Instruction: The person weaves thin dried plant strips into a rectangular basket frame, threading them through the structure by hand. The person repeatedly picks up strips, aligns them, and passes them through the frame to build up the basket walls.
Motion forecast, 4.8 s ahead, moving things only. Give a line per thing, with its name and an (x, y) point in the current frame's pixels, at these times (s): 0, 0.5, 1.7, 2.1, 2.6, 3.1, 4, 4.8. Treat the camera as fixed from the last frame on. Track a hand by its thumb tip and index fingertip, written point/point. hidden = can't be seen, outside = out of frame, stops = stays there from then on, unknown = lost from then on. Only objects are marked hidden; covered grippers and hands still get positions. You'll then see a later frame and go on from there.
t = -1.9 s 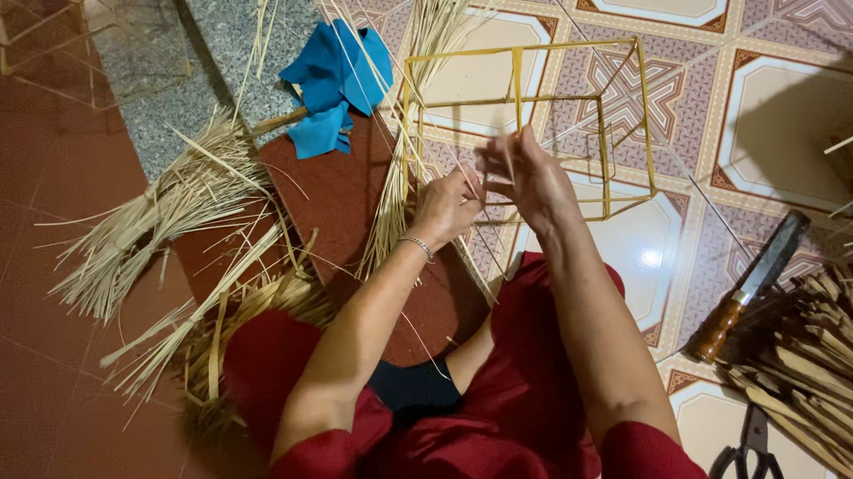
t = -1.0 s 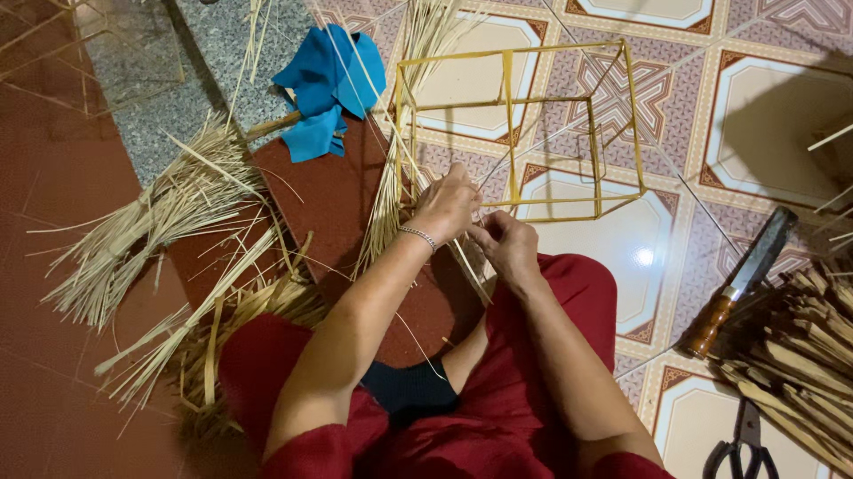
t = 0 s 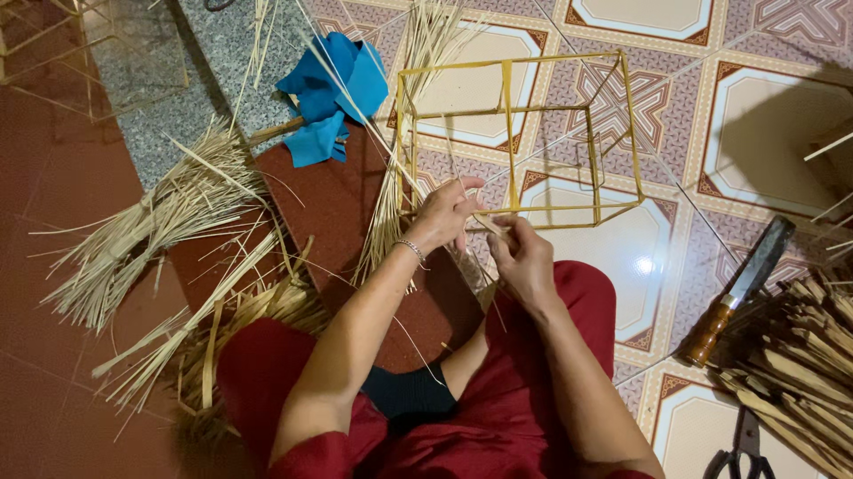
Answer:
short tan dried plant strip: (490, 226) (488, 199) (507, 194) (502, 224) (495, 233) (502, 236) stops
long thin pale strip: hidden hidden hidden hidden hidden hidden (368, 231) (70, 393)
left hand: (476, 204)/(482, 184) (468, 221)/(477, 203) (481, 212)/(492, 198) (484, 214)/(490, 217) (397, 204)/(398, 182) (360, 263)/(356, 270) (346, 283)/(348, 287) (104, 443)/(97, 424)
right hand: (492, 239)/(498, 226) (493, 178)/(507, 183) (522, 174)/(503, 168) (512, 216)/(510, 217) (490, 227)/(497, 225) (501, 228)/(508, 225) (389, 277)/(415, 261) (391, 256)/(410, 241)

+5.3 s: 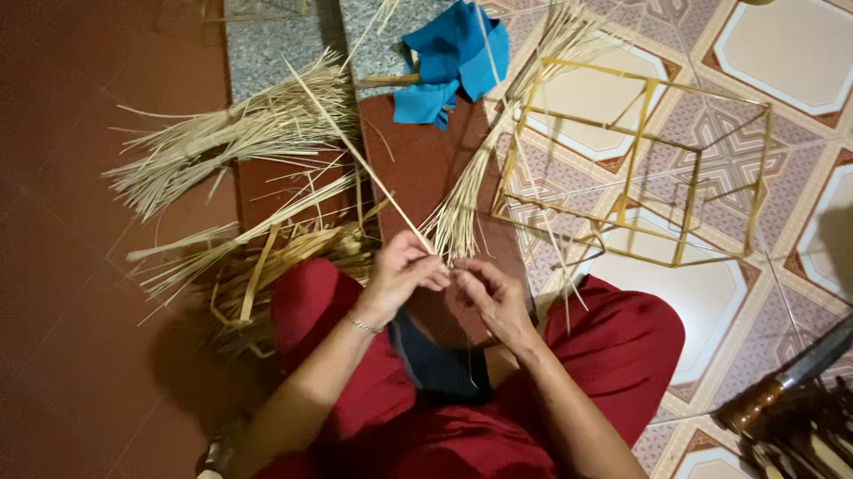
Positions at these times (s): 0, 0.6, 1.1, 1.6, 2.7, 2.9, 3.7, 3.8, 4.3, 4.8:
short tan dried plant strip: (592, 245) (587, 249) (573, 245) (605, 240) (573, 238) (570, 238) (566, 242) (572, 237) (572, 241) (576, 264)
long thin pale strip: (367, 166) (407, 92) (609, 117) (604, 111) (555, 114) (558, 114) (579, 104) (577, 124) (607, 151) (597, 115)
left hand: (437, 258)/(433, 248) (500, 188)/(502, 174) (603, 162)/(601, 166) (589, 206)/(588, 209) (574, 218)/(579, 217) (577, 219)/(576, 221) (575, 221)/(586, 212) stops
right hand: (466, 279)/(460, 268) (587, 262)/(595, 254) (584, 255)/(586, 256) (630, 227)/(619, 229) (568, 246)/(570, 245) (568, 246)/(574, 244) (578, 239)/(576, 238) (584, 238)/(582, 241) (584, 246)/(578, 262) (591, 246)/(583, 261)

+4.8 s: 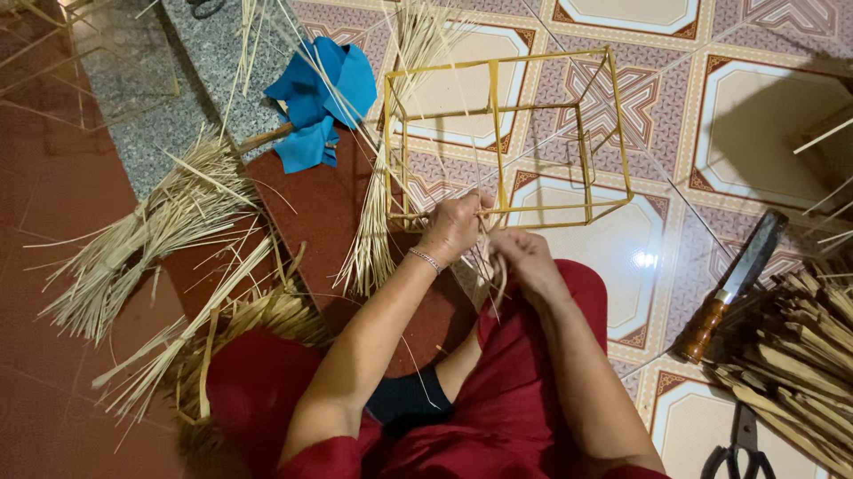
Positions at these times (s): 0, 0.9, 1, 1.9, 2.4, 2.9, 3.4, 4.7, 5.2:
short tan dried plant strip: (494, 253) (506, 213) (504, 216) (508, 202) (504, 198) (509, 217) (515, 201) (514, 205) (535, 210)
long thin pale strip: (462, 106) hidden hidden (456, 98) (451, 99) (446, 101) hidden (438, 124) (438, 124)
left hand: (477, 211)/(489, 202) (479, 222)/(484, 226) (484, 220)/(486, 223) (492, 213)/(487, 192) (481, 216)/(486, 225) (490, 216)/(491, 197) (496, 207)/(509, 202) (485, 206)/(482, 194) (495, 217)/(511, 207)
right hand: (496, 234)/(493, 251) (530, 181)/(518, 202) (510, 215)/(514, 220) (522, 199)/(516, 193) (520, 161)/(509, 171) (517, 224)/(523, 216) (535, 178)/(542, 183) (526, 190)/(532, 193) (543, 212)/(545, 208)

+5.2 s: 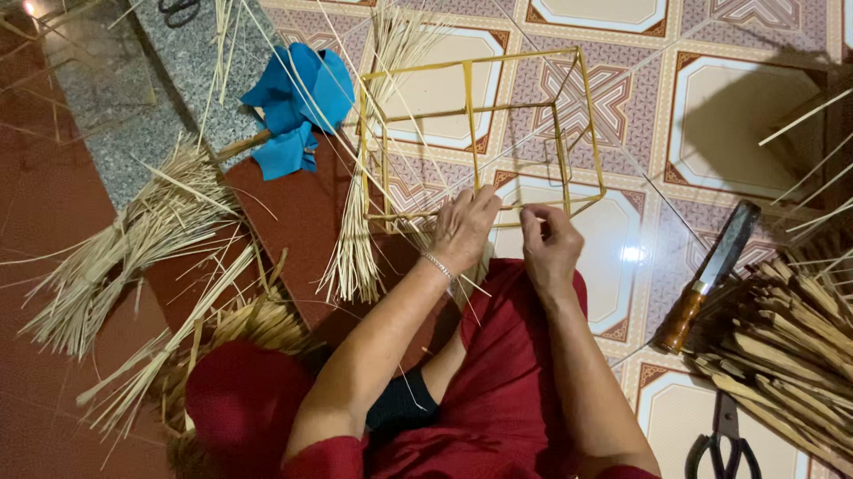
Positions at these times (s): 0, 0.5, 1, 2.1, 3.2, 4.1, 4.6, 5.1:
short tan dried plant strip: (517, 208) (502, 223) (504, 228) (503, 232) (507, 224) (502, 230) (507, 227) (510, 209)
long thin pale strip: hidden hidden (357, 241) (354, 311) (99, 246) (480, 99) (506, 115) (497, 114)
left hand: (478, 216)/(494, 205) (387, 212)/(392, 200) (354, 252)/(351, 265) (342, 372)/(345, 367) (279, 311)/(294, 305) (505, 158)/(501, 163) (510, 184)/(503, 182) (503, 186)/(497, 181)
right hand: (525, 210)/(527, 205) (512, 212)/(513, 216) (519, 209)/(517, 219) (516, 210)/(517, 222) (519, 217)/(519, 221) (513, 228)/(508, 230) (514, 230)/(510, 235) (520, 201)/(525, 201)

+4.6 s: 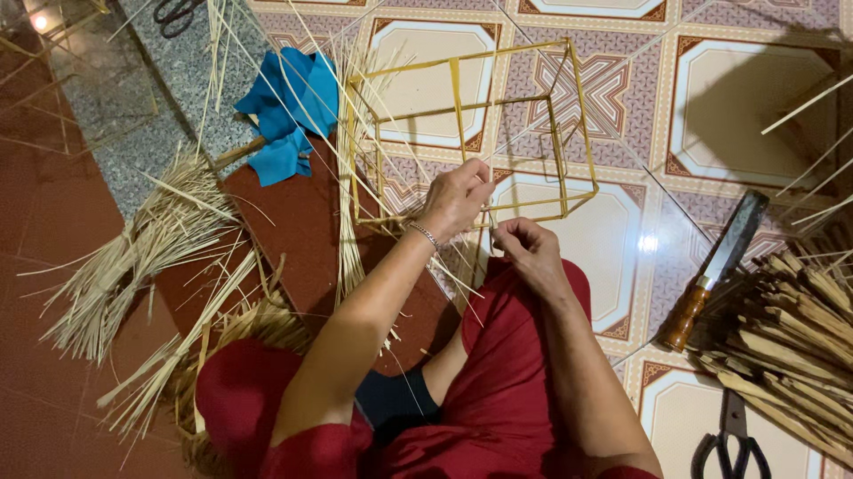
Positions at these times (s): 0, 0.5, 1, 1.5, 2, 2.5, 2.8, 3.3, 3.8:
yellow rectangular basket frame: (469, 134) (470, 134) (469, 133) (464, 133) (456, 134) (458, 130) stops
short tan dried plant strip: (493, 226) (492, 210) (492, 209) (488, 223) (494, 219) (477, 207) (478, 195) (477, 186) (473, 186)
long thin pale strip: (485, 113) (478, 112) (470, 103) (405, 131) (451, 111) (424, 122) (414, 127) (426, 120) (423, 121)
left hand: (493, 185)/(486, 182) (487, 185)/(481, 180) (484, 205)/(486, 187) (492, 202)/(492, 200) (479, 202)/(477, 194) (470, 213)/(477, 197) (473, 201)/(470, 195) (474, 192)/(472, 189) (470, 193)/(468, 188)
right hand: (500, 229)/(497, 235) (503, 201)/(508, 201) (499, 186)/(509, 184) (491, 228)/(494, 222) (493, 228)/(503, 228) (489, 204)/(481, 210) (529, 231)/(519, 228) (761, 401)/(803, 393) (780, 365)/(765, 372)

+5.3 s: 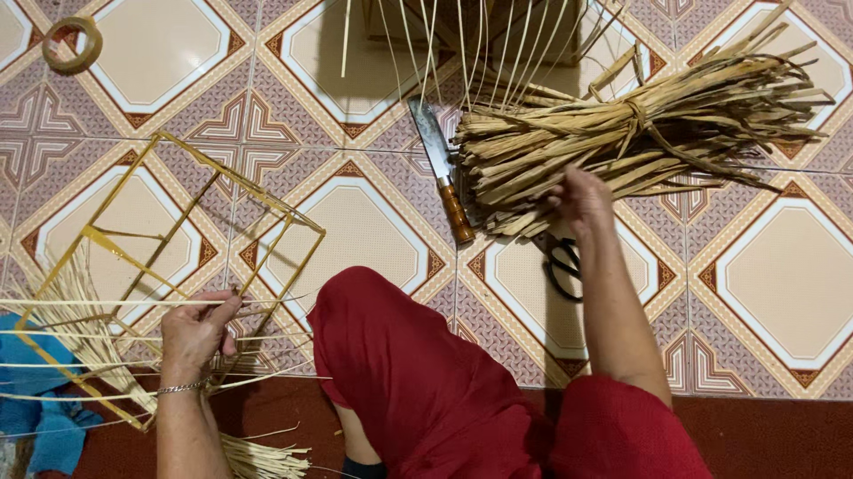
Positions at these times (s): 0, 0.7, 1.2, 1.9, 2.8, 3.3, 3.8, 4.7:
yellow rectangular basket frame: (163, 277) (156, 271) (168, 261) (154, 262) (160, 262) (159, 263) (152, 261) (162, 267)
long thin pale strip: (113, 302) (72, 293) (116, 275) (125, 259) (144, 256) (136, 258) (148, 264) (179, 255)
long tan dried plant strip: (593, 173) (382, 336) (397, 307) (372, 413) (331, 394) (342, 358) (190, 212) (169, 188)
left hand: (239, 302)/(235, 298) (237, 291)/(236, 292) (249, 288)/(252, 287) (242, 285)/(244, 288) (248, 291)/(248, 292) (252, 287)/(248, 284) (251, 291)/(251, 281) (261, 298)/(255, 288)
right hand: (562, 165)/(566, 173) (431, 376)/(435, 369) (338, 243)/(338, 235) (322, 366)/(320, 373) (288, 350)/(280, 343) (295, 328)/(284, 335) (172, 168)/(173, 189) (283, 287)/(237, 262)

